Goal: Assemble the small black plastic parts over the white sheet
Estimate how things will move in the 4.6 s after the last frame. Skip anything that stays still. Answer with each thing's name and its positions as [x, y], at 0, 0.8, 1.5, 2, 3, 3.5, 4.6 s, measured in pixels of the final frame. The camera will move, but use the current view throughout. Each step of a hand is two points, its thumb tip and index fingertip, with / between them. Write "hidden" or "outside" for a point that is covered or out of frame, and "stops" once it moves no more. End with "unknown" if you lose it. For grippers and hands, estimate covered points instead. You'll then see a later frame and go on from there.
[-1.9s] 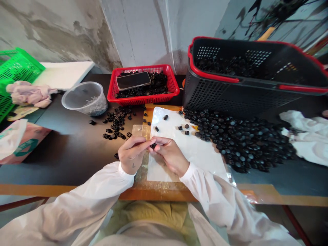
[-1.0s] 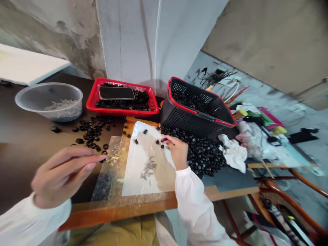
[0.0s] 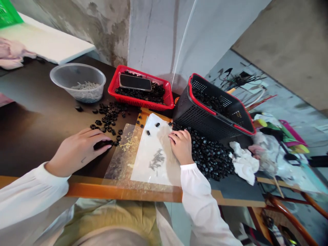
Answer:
right hand: [170, 137]/[166, 136] [161, 150]/[160, 149] [154, 138]/[150, 136] [150, 139]/[149, 134] [153, 138]/[156, 133] [153, 137]/[155, 134] [152, 140]/[155, 136]

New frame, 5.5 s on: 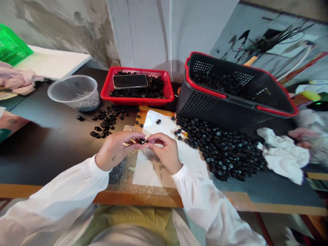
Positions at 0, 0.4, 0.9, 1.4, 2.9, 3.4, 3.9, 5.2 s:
right hand: [144, 143]/[147, 141] [142, 145]/[145, 142] [143, 146]/[145, 142] [141, 147]/[146, 145] [142, 148]/[141, 140] [143, 145]/[141, 138] [143, 146]/[141, 139] [140, 148]/[147, 152]

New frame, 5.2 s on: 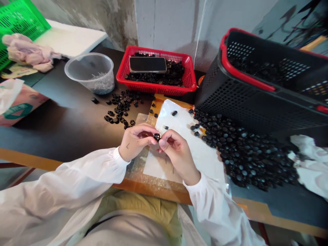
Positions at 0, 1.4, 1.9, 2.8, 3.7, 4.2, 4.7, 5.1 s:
round black plastic shell: [157, 137] [158, 140] [158, 141] [157, 145] [159, 143] [184, 128] [189, 118] hidden
left hand: [160, 141]/[159, 133] [158, 142]/[161, 135] [159, 144]/[164, 136] [158, 148]/[160, 138] [158, 148]/[162, 140] [131, 132]/[137, 124] [122, 136]/[127, 132] [161, 148]/[162, 148]
right hand: [157, 140]/[163, 145] [157, 141]/[156, 137] [157, 141]/[157, 138] [156, 145]/[155, 141] [159, 142]/[154, 142] [180, 129]/[178, 124] [184, 122]/[183, 114] [165, 131]/[164, 128]

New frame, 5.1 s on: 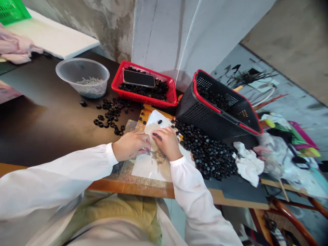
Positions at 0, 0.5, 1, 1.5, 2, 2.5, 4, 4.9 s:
left hand: [148, 151]/[149, 151] [148, 139]/[148, 139] [148, 135]/[148, 133] [148, 133]/[147, 132] [149, 134]/[149, 134] [133, 120]/[133, 116] [147, 140]/[146, 131] [149, 142]/[149, 130]
right hand: [152, 136]/[151, 134] [155, 136]/[154, 133] [150, 138]/[150, 135] [151, 135]/[153, 132] [151, 136]/[151, 133] [156, 135]/[159, 131] [148, 140]/[149, 136] [147, 140]/[148, 137]

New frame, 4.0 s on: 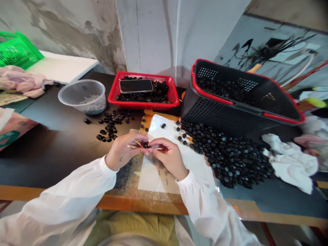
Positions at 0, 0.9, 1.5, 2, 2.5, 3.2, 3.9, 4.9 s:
round black plastic shell: [146, 145] [145, 147] [149, 147] [148, 149] [149, 150] [179, 130] hidden hidden
left hand: [148, 150]/[147, 140] [150, 152]/[149, 139] [149, 150]/[149, 139] [146, 148]/[150, 144] [149, 154]/[150, 141] [142, 142]/[146, 138] [154, 156]/[152, 158] [144, 140]/[146, 138]
right hand: [149, 150]/[149, 146] [148, 150]/[149, 146] [149, 150]/[152, 146] [148, 153]/[152, 143] [150, 153]/[146, 145] [180, 133]/[175, 128] [164, 130]/[163, 125] [144, 144]/[145, 138]

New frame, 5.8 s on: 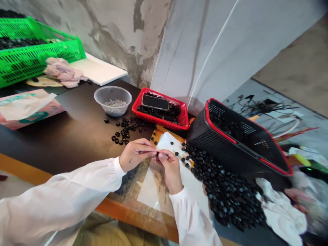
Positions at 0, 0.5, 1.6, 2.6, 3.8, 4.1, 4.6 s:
left hand: [155, 152]/[157, 151] [136, 130]/[136, 122] [152, 148]/[152, 144] [152, 154]/[152, 146] stops

